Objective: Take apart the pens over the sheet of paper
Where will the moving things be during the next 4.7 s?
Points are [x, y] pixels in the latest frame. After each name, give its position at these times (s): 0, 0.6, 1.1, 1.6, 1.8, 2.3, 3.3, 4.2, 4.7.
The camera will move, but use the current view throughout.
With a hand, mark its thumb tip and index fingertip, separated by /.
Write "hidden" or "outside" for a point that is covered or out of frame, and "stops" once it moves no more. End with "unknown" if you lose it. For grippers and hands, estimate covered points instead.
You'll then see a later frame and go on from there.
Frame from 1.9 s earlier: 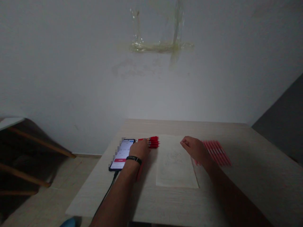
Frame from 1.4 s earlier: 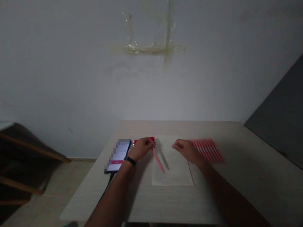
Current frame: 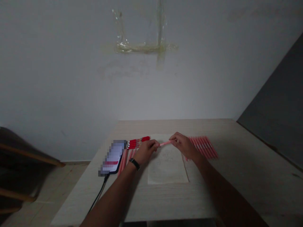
pink pen (main barrel): [164, 144] [164, 145] [163, 146] [159, 146] [157, 144] [158, 150] [158, 151] [156, 150] [155, 149]
pink pen barrel half: hidden hidden hidden [172, 146] [175, 146] [175, 144] [179, 140] [174, 150] [174, 150]
left hand: [158, 145]/[159, 150] [160, 146]/[160, 149] [160, 146]/[160, 149] [161, 146]/[160, 148] [159, 144]/[158, 146] [162, 148]/[160, 152] [162, 152]/[162, 155] [158, 150]/[161, 150] [159, 148]/[158, 150]
right hand: [172, 142]/[171, 143] [171, 146]/[169, 142] [172, 147]/[172, 148] [170, 149]/[166, 146] [174, 146]/[169, 146] [174, 145]/[171, 145] [179, 141]/[175, 141] [173, 145]/[173, 147] [176, 147]/[177, 148]

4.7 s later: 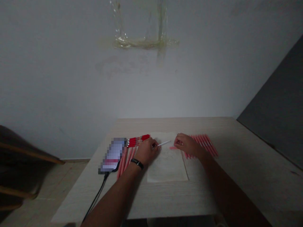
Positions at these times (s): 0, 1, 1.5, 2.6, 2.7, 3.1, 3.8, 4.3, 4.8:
pink pen (main barrel): [155, 147] [157, 148] [158, 148] [159, 142] [158, 142] [160, 142] [162, 143] [160, 141] [159, 142]
white pen refill: [164, 143] [166, 148] [169, 156] stops
left hand: [159, 146]/[158, 148] [161, 149]/[162, 149] [162, 147]/[158, 148] [162, 142]/[160, 140] [162, 141]/[160, 140] [161, 142]/[159, 140] [162, 143]/[160, 144] [160, 142]/[160, 143] [162, 143]/[161, 138]
right hand: [175, 145]/[176, 146] [172, 149]/[172, 148] [175, 153]/[175, 153] [163, 150]/[165, 147] [164, 151]/[164, 147] [167, 148]/[168, 144] [168, 142]/[169, 143] [167, 149]/[166, 147] [165, 146]/[165, 146]

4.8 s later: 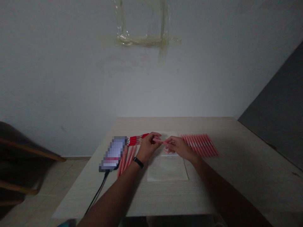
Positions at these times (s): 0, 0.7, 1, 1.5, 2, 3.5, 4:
pink pen (main barrel): [160, 141] [160, 144] [161, 148] [158, 149] [160, 148] [161, 147] [161, 144]
left hand: [163, 142]/[161, 137] [159, 145]/[157, 144] [165, 146]/[160, 148] [152, 136]/[151, 136] [156, 143]/[157, 142] [164, 148]/[164, 148] [163, 143]/[162, 146]
right hand: [165, 145]/[166, 145] [169, 145]/[171, 146] [171, 143]/[172, 145] [178, 136]/[179, 138] [177, 138]/[178, 140] [166, 148]/[167, 148] [168, 142]/[168, 143]

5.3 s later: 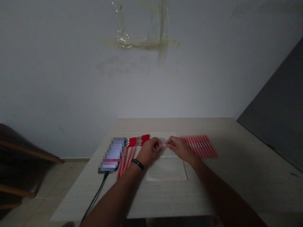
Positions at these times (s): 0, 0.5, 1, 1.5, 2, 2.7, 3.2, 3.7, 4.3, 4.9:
white pen refill: [169, 156] [169, 156] [169, 156] [169, 156] [166, 150] [163, 139] [164, 141] [165, 142] stops
left hand: [165, 146]/[161, 146] [162, 149]/[161, 146] [161, 148]/[164, 145] [161, 143]/[161, 140] [160, 147]/[161, 147] [157, 144]/[157, 145] [157, 145]/[158, 146] [159, 146]/[159, 148] stops
right hand: [166, 145]/[167, 146] [170, 142]/[169, 142] [169, 144]/[167, 143] [174, 154]/[173, 154] [173, 150]/[172, 150] [175, 163]/[175, 159] [175, 158]/[175, 157] [174, 148]/[177, 149] [177, 144]/[176, 143] [177, 144]/[176, 144]

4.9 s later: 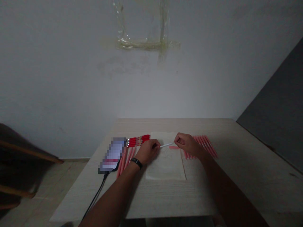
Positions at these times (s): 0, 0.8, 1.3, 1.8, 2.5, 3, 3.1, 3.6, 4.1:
pink pen barrel half: [174, 148] [174, 148] [177, 139] [176, 140] [167, 145] [168, 143] [169, 143] [176, 141] [176, 141]
white pen refill: [167, 144] [166, 145] [164, 142] [164, 143] [166, 138] [167, 135] [167, 135] [167, 138] [167, 141]
left hand: [158, 148]/[160, 149] [158, 147]/[160, 149] [156, 145]/[157, 147] [157, 147]/[158, 148] [161, 144]/[161, 141] [160, 148]/[158, 148] [159, 150]/[158, 150] [162, 149]/[159, 150] [160, 143]/[158, 144]
right hand: [177, 144]/[176, 144] [173, 148]/[175, 145] [177, 140]/[177, 139] [175, 141]/[176, 140] [165, 148]/[164, 148] [168, 143]/[167, 143] [168, 143]/[168, 142] [174, 143]/[171, 142] [178, 143]/[173, 142]

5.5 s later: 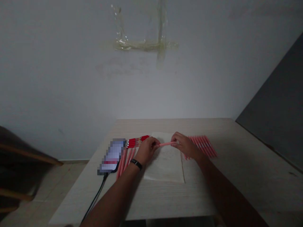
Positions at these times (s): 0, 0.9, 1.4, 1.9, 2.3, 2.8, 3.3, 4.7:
pink pen (main barrel): [165, 144] [165, 146] [166, 146] [153, 139] [155, 141] [154, 140] [158, 141] [178, 144]
left hand: [159, 146]/[159, 146] [161, 149]/[160, 147] [164, 152]/[162, 151] [163, 144]/[161, 144] [164, 145]/[163, 146] [164, 144]/[162, 145] [161, 142]/[159, 140] [165, 164]/[166, 148]
right hand: [172, 143]/[173, 145] [172, 142]/[174, 145] [173, 141]/[176, 143] [169, 149]/[167, 145] [168, 148]/[168, 147] [168, 147]/[167, 146] [169, 144]/[169, 145] [176, 140]/[178, 145]

